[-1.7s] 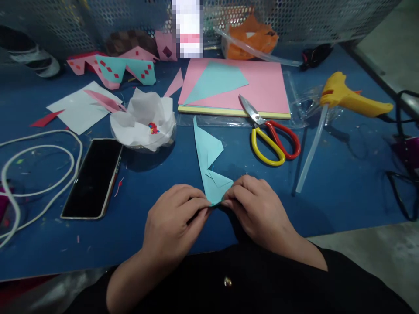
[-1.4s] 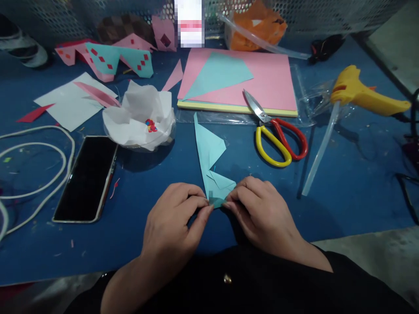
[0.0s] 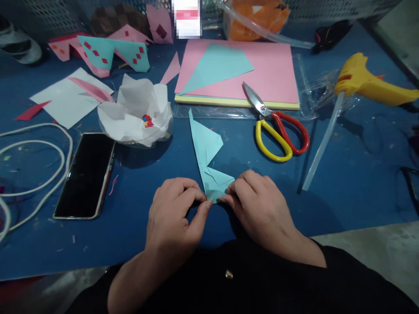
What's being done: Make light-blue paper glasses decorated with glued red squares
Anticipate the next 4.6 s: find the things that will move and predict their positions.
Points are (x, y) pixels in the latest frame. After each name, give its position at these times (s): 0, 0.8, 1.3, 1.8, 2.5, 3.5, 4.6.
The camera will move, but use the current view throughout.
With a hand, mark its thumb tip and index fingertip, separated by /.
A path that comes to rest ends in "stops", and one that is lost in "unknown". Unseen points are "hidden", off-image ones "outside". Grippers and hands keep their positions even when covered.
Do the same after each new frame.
left hand: (206, 198)/(205, 205) (208, 196)/(205, 204) (207, 196)/(205, 205) (206, 196)/(204, 205) (211, 208)/(216, 196) (208, 208)/(214, 209) (209, 209)/(214, 211)
right hand: (222, 192)/(231, 198) (222, 190)/(232, 196) (220, 188)/(232, 194) (219, 187)/(232, 190) (225, 189)/(236, 190) (234, 200)/(226, 201) (232, 199)/(226, 202)

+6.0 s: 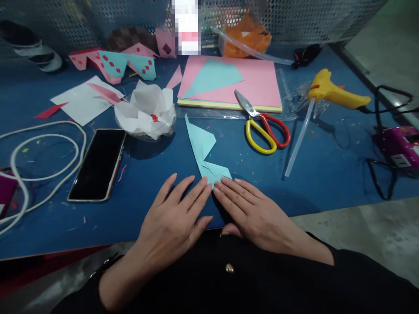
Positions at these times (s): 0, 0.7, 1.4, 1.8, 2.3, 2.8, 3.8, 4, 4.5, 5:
light-blue folded paper glasses: (202, 159) (203, 154) (198, 156) (190, 157) (219, 111) (215, 131) (209, 158) (209, 168) (211, 173) (212, 175)
left hand: (209, 212)/(214, 189) (190, 194)/(194, 174) (203, 185)/(203, 186) (187, 164)/(179, 172) (163, 75)/(187, 95) (202, 152)/(194, 158) (136, 201)/(143, 178) (187, 197)/(201, 185) (208, 199)/(211, 194) (201, 206)/(202, 200)
right hand: (221, 231)/(214, 193) (217, 189)/(213, 185) (219, 181)/(211, 175) (220, 176)/(226, 136) (271, 92)/(271, 104) (259, 121)/(256, 114) (230, 160)/(212, 154) (219, 163)/(206, 160) (233, 198)/(222, 188) (229, 199)/(221, 197)

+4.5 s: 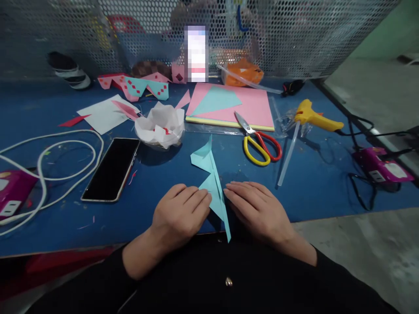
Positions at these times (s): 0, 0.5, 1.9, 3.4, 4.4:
left hand: (210, 202)/(213, 197) (203, 209)/(205, 203) (206, 199)/(204, 207) (209, 205)/(223, 195) (206, 228)/(209, 209)
right hand: (232, 202)/(223, 192) (229, 203)/(221, 201) (227, 198)/(228, 202) (233, 196)/(230, 187) (233, 218)/(221, 206)

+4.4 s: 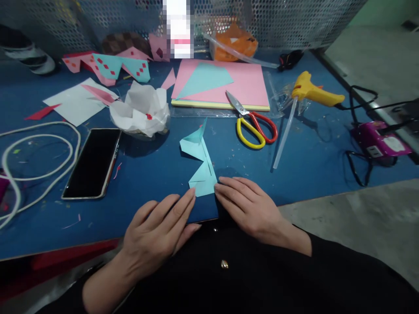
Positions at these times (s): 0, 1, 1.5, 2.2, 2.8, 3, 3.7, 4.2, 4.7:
light-blue folded paper glasses: (204, 161) (203, 161) (204, 162) (204, 155) (204, 154) (192, 153) (192, 164) (194, 168) (190, 179)
left hand: (200, 216)/(201, 197) (209, 215)/(210, 195) (209, 213)/(210, 195) (220, 188)/(220, 174) (198, 185)/(209, 172) (153, 177)/(170, 164) (162, 161)/(159, 156) (168, 166)/(171, 160) (178, 173)/(180, 155)
right hand: (227, 205)/(214, 194) (223, 202)/(210, 186) (217, 190)/(207, 174) (234, 180)/(222, 154) (234, 174)/(232, 149) (231, 164)/(235, 140) (224, 157)/(219, 157) (227, 159)/(222, 162) (221, 157)/(206, 146)

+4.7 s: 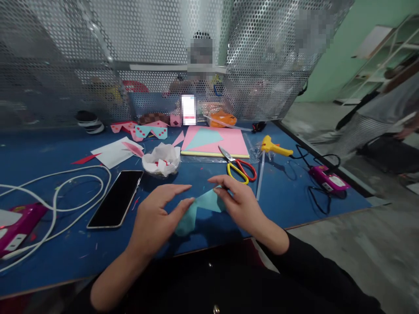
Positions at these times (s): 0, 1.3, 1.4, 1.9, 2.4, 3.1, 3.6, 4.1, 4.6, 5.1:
light-blue folded paper glasses: (198, 204) (183, 199) (184, 199) (185, 199) (176, 190) (176, 193) stops
yellow hot glue gun: (272, 147) (271, 145) (271, 145) (286, 127) (205, 150) (208, 157) (206, 177) (206, 179) stops
left hand: (191, 199)/(191, 188) (194, 181)/(189, 183) (195, 181)/(190, 183) (195, 181)/(192, 182) (189, 172)/(188, 176) (185, 176)/(190, 181) stops
right hand: (217, 189)/(208, 182) (271, 150)/(273, 146) (267, 151)/(271, 146) (275, 136)/(274, 140) (195, 160)/(197, 159) (202, 171)/(201, 168) (201, 188)/(209, 189) (201, 189)/(210, 189) (201, 190)/(212, 191) (201, 191)/(214, 192)

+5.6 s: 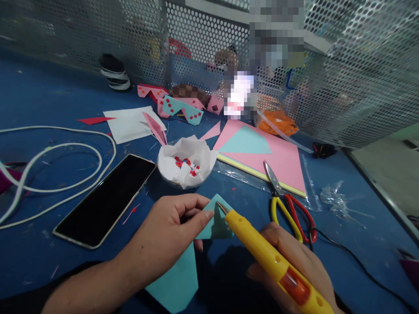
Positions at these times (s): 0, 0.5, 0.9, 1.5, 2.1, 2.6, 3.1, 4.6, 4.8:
light-blue folded paper glasses: (194, 241) (195, 241) (194, 240) (195, 241) (194, 239) (197, 238) (189, 235) (192, 249) (186, 266)
yellow hot glue gun: (275, 263) (275, 263) (276, 263) (275, 266) (274, 263) (288, 249) (295, 205) (376, 209) outside
left hand: (219, 210)/(221, 220) (218, 210)/(224, 216) (217, 211)/(224, 214) (217, 213)/(226, 214) (215, 210)/(223, 212) (215, 212)/(221, 211) (211, 220)/(209, 203) (222, 222)/(219, 216) (218, 233)/(219, 235)
right hand: (246, 265)/(263, 262) (245, 264)/(262, 263) (245, 262)/(261, 260) (247, 271)/(260, 266) (248, 266)/(261, 262) (255, 245)/(267, 245) (272, 207)/(273, 209) (367, 212)/(375, 204) (349, 225)/(335, 199)

